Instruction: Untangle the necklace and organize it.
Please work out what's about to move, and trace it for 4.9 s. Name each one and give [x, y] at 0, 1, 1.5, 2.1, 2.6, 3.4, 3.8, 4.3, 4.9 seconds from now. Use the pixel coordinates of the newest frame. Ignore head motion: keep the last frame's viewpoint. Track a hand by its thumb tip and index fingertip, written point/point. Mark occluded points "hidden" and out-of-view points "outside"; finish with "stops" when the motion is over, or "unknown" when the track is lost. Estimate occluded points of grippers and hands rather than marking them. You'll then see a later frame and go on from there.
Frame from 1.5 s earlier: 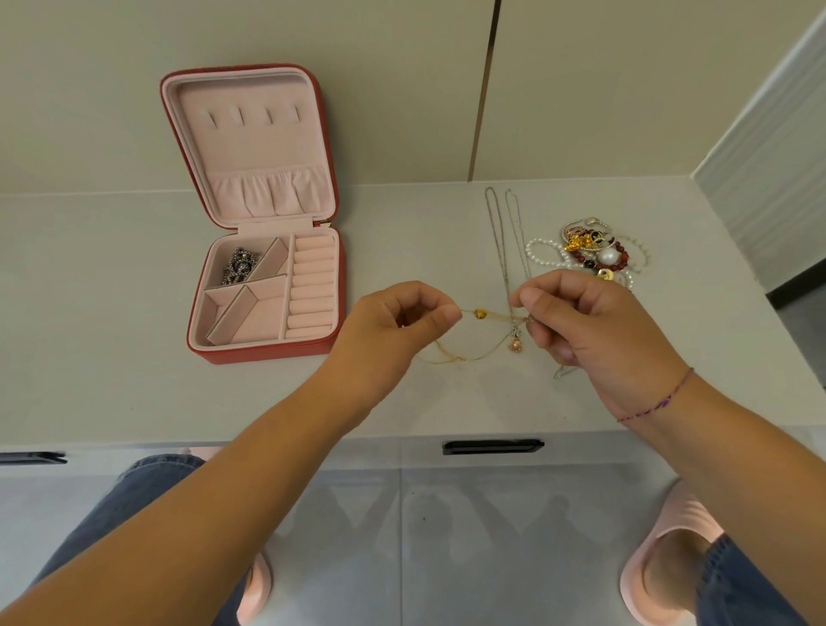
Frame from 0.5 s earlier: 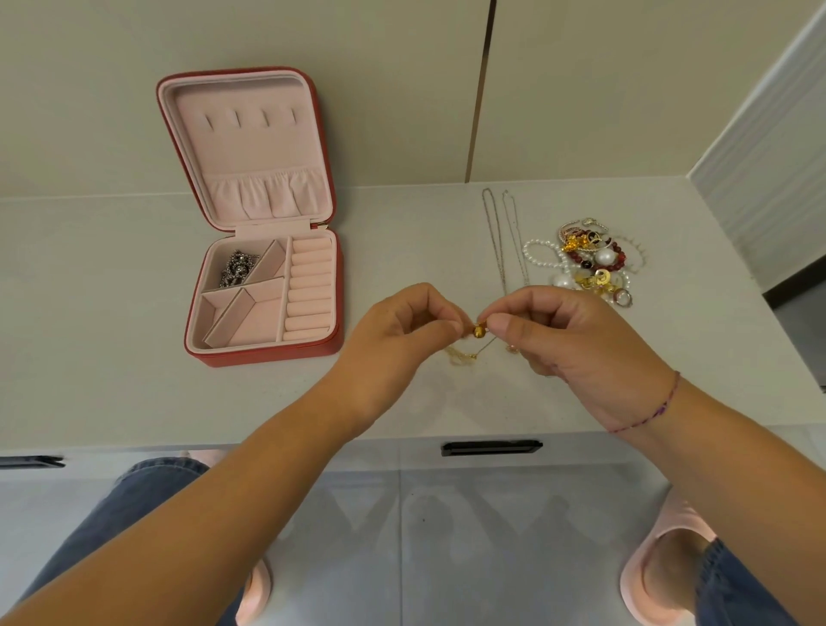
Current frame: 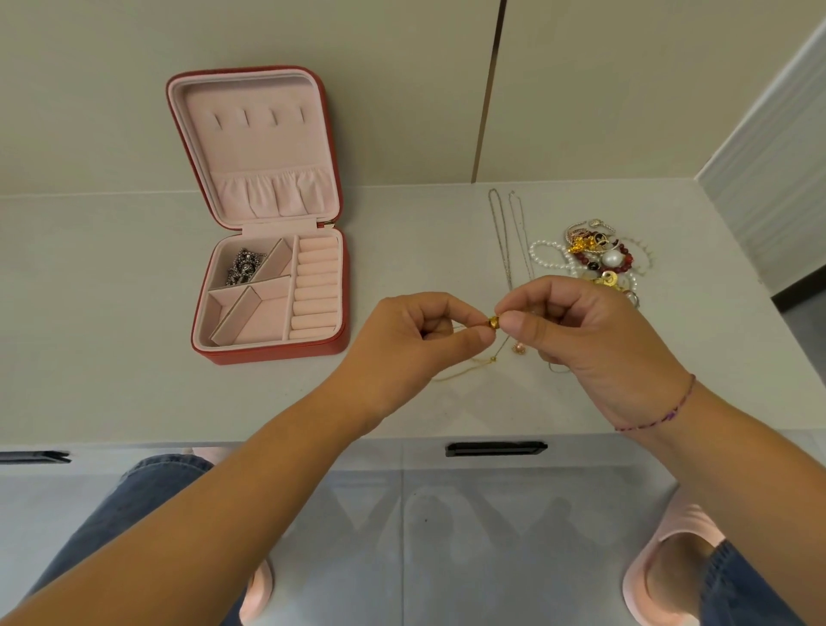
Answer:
gold chain necklace with round bead: [488, 351] [490, 356] [485, 360] [489, 362] [489, 359] [476, 355] [473, 348] [475, 354] [459, 373]
silver chain necklace with small charm: [555, 368] hidden hidden [539, 370] [544, 349] [546, 355] [561, 374] [564, 365] [560, 366]
left hand: [489, 330]/[488, 334] [504, 343]/[504, 336] [495, 336]/[494, 333] [478, 347]/[482, 350] [487, 337]/[484, 349] [442, 305]/[456, 328] [447, 280]/[430, 308] [473, 310]/[465, 306] [490, 321]/[495, 323]
right hand: [499, 323]/[499, 314] [497, 339]/[516, 332] [498, 332]/[491, 321] [509, 325]/[490, 325] [523, 299]/[517, 310] [525, 295]/[520, 299] [519, 310]/[510, 307] [510, 318]/[506, 316] [503, 332]/[497, 321]

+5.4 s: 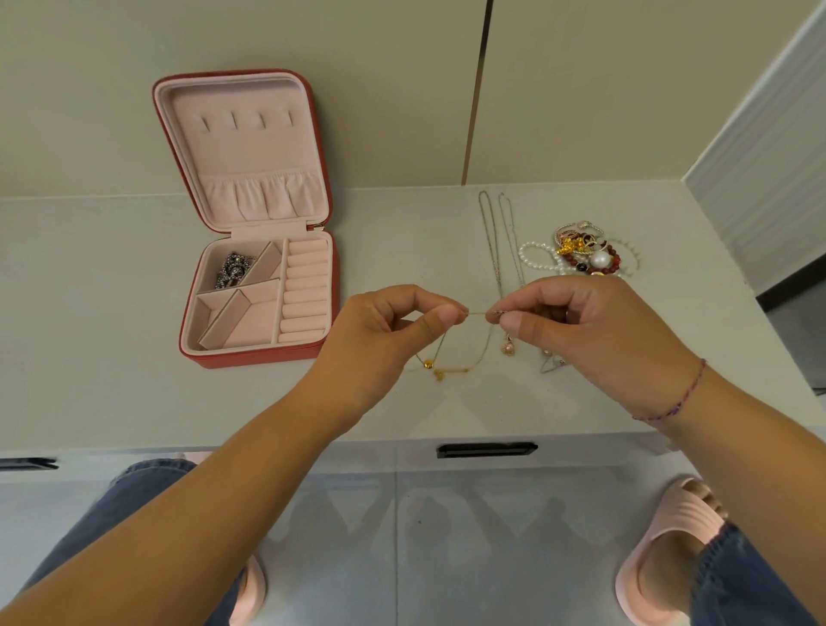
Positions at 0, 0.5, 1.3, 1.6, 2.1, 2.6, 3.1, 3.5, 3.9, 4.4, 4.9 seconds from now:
gold chain necklace with round bead: [447, 359] [449, 363] [440, 364] [449, 367] [453, 364] [456, 364] [454, 364] [452, 378] [455, 365] [460, 375] [458, 363]
silver chain necklace with small charm: [550, 363] [545, 371] [517, 366] [515, 365] [512, 364] [514, 365] [508, 363] [509, 362] [511, 361] [503, 364] [505, 357]
left hand: [451, 309]/[463, 315] [440, 296]/[453, 321] [445, 298]/[453, 310] [468, 324]/[465, 310] [479, 315]/[474, 310] [475, 316]/[480, 324] [467, 315]/[467, 316] [474, 321]/[472, 320] [475, 314]/[473, 319] [482, 321]/[479, 328] [476, 315]/[478, 326]
right hand: [497, 317]/[484, 313] [493, 319]/[483, 319] [486, 306]/[478, 313] [483, 307]/[473, 317] [479, 304]/[473, 320] [479, 303]/[476, 312] [470, 318]/[469, 318] [475, 316]/[473, 313] [475, 310]/[471, 315] [479, 318]/[478, 328] [478, 320]/[476, 317]

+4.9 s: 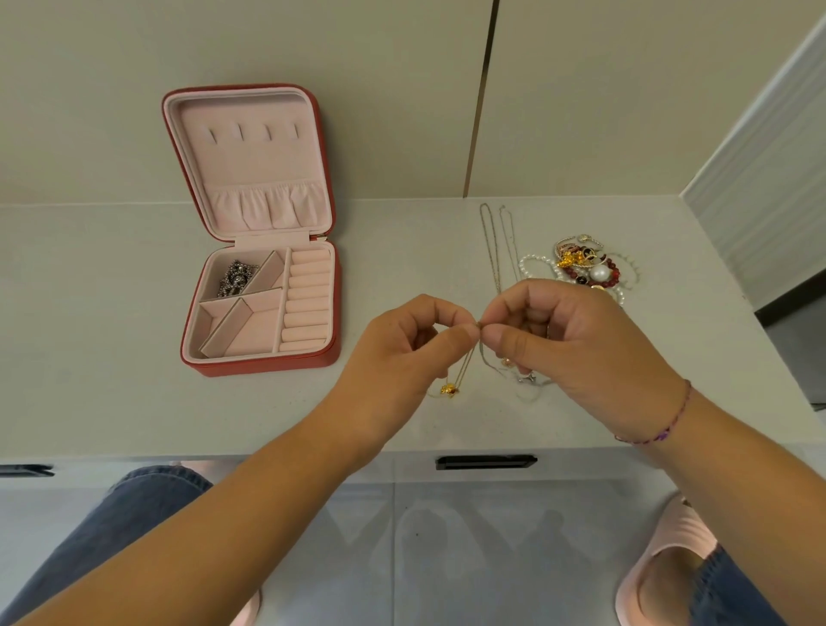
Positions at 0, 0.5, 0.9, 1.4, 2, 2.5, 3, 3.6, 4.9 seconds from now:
silver chain necklace with small charm: [506, 370] [483, 380] [478, 384] [478, 378] [492, 380] [495, 383] [505, 382] [497, 380] [493, 381]
left hand: [477, 328]/[479, 339] [475, 338]/[479, 344] [472, 346]/[470, 353] [469, 337]/[472, 329] [471, 326]/[474, 331] [479, 328]/[480, 336] [484, 334]/[491, 339] [479, 324]/[480, 325] [483, 333]/[479, 327]
right hand: [479, 333]/[477, 330] [477, 341]/[477, 345] [472, 350]/[473, 354] [475, 340]/[481, 346] [475, 334]/[478, 336] [480, 337]/[480, 333] [484, 334]/[482, 335] [478, 335]/[481, 333] [483, 340]/[486, 343]

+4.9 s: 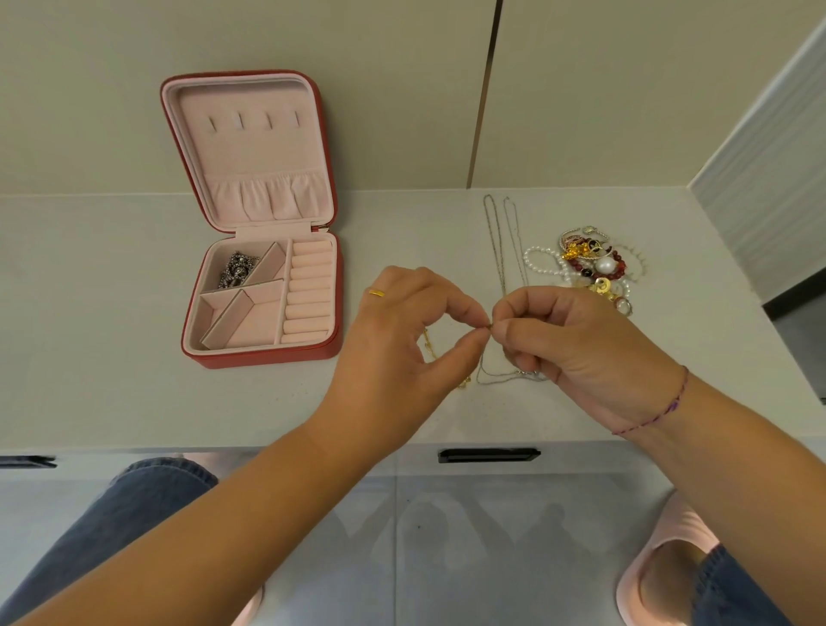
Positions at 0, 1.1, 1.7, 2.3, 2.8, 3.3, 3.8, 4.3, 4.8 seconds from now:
gold chain necklace with round bead: [465, 381] [455, 378] [457, 379] [460, 367] [473, 321] [484, 320] [489, 335] [544, 351] [563, 364]
silver chain necklace with small charm: [498, 373] [489, 368] [501, 372] [493, 360] [449, 321] [442, 310] [420, 329] [373, 336] [373, 314]
left hand: [488, 324]/[484, 318] [479, 323]/[479, 321] [483, 331]/[487, 332] [475, 317]/[479, 320] [391, 277]/[398, 281] [369, 267]/[371, 271] [353, 280]/[356, 292] [343, 274]/[362, 278] [389, 326]/[393, 324]
right hand: [488, 331]/[491, 334] [480, 342]/[482, 344] [479, 330]/[478, 334] [495, 338]/[498, 344] [547, 310]/[545, 304] [593, 286]/[574, 286] [589, 297]/[599, 308] [659, 293]/[634, 304] [619, 271]/[608, 269]

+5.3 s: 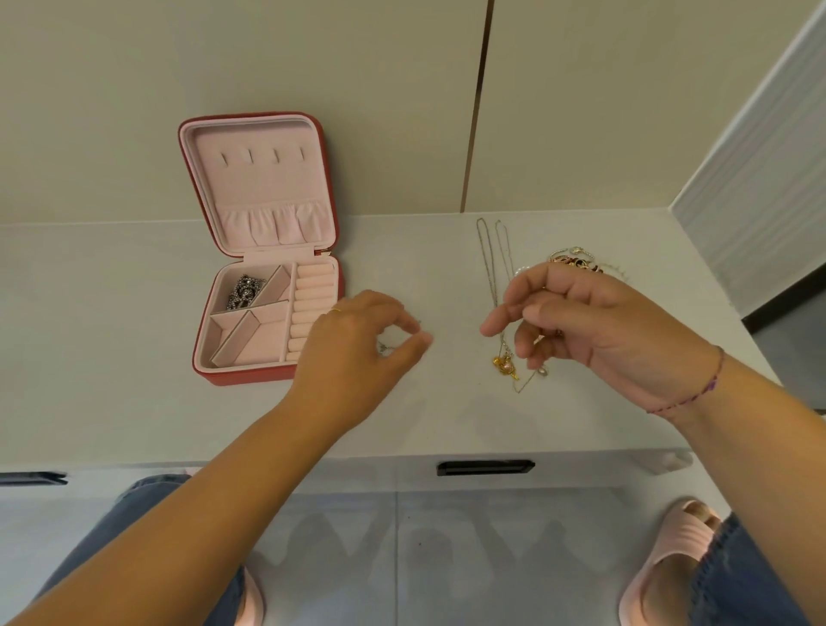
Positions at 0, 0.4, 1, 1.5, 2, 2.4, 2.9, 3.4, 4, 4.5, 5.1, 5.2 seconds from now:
gold chain necklace with round bead: [515, 372] [505, 371] [483, 338] [457, 363] [407, 367] [387, 363] [409, 359] [459, 302] [472, 285] [472, 282] [466, 287] [466, 287]
left hand: [429, 331]/[422, 329] [490, 341]/[495, 333] [421, 310]/[432, 323] [436, 304]/[439, 312] [422, 290]/[428, 293] [395, 287]/[404, 291] [358, 262]/[365, 267] [447, 214]/[447, 222] [466, 215]/[463, 221] [469, 218]/[460, 219] [392, 358]/[402, 332] [388, 360]/[398, 325]
right hand: [527, 313]/[503, 307] [504, 309]/[499, 298] [584, 266]/[579, 242] [529, 329]/[518, 312] [431, 383]/[440, 367] [391, 389]/[399, 373] [461, 406]/[463, 402] [459, 395]/[476, 395] [471, 358]/[484, 353] [479, 348]/[486, 340] [422, 389]/[402, 356] [421, 391]/[401, 358]

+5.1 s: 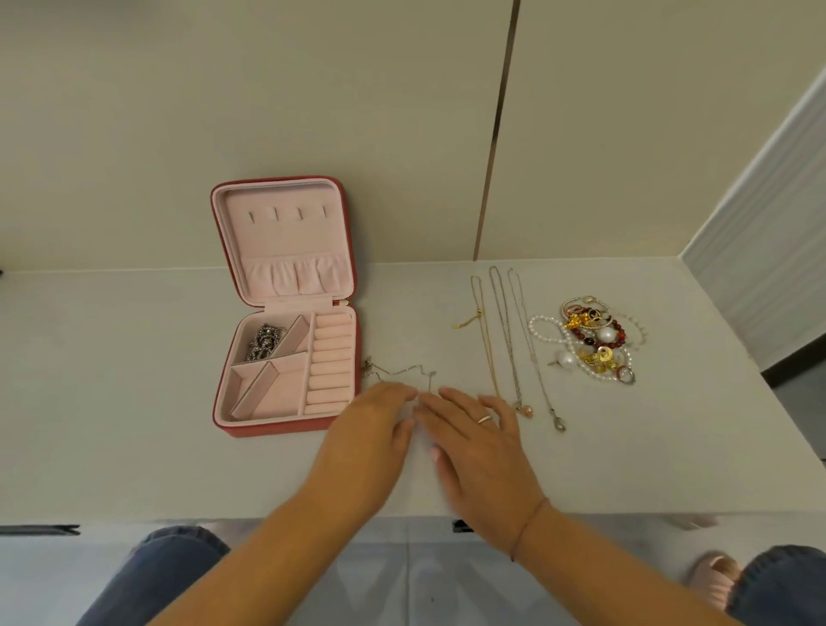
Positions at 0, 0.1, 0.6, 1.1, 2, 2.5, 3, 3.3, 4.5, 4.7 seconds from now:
silver chain necklace with small charm: [398, 373] [398, 373] [427, 425] [443, 423] [445, 436] [449, 364] [470, 356] [468, 357] [444, 303] [444, 303]
left hand: [409, 413]/[419, 385] [406, 414]/[415, 377] [412, 422]/[415, 388] [355, 411]/[378, 391] [357, 408]/[378, 402] [382, 428]/[407, 393] [450, 440]/[450, 400] [451, 450]/[442, 409] [340, 361]/[338, 326] [241, 340]/[239, 321]
right hand: [439, 444]/[418, 409] [438, 446]/[418, 411] [482, 471]/[463, 462] [489, 481]/[493, 464] [523, 444]/[522, 451] [476, 295]/[473, 297] [488, 271]/[463, 262] [476, 292]/[452, 291] [391, 334]/[399, 298] [346, 375]/[356, 337]

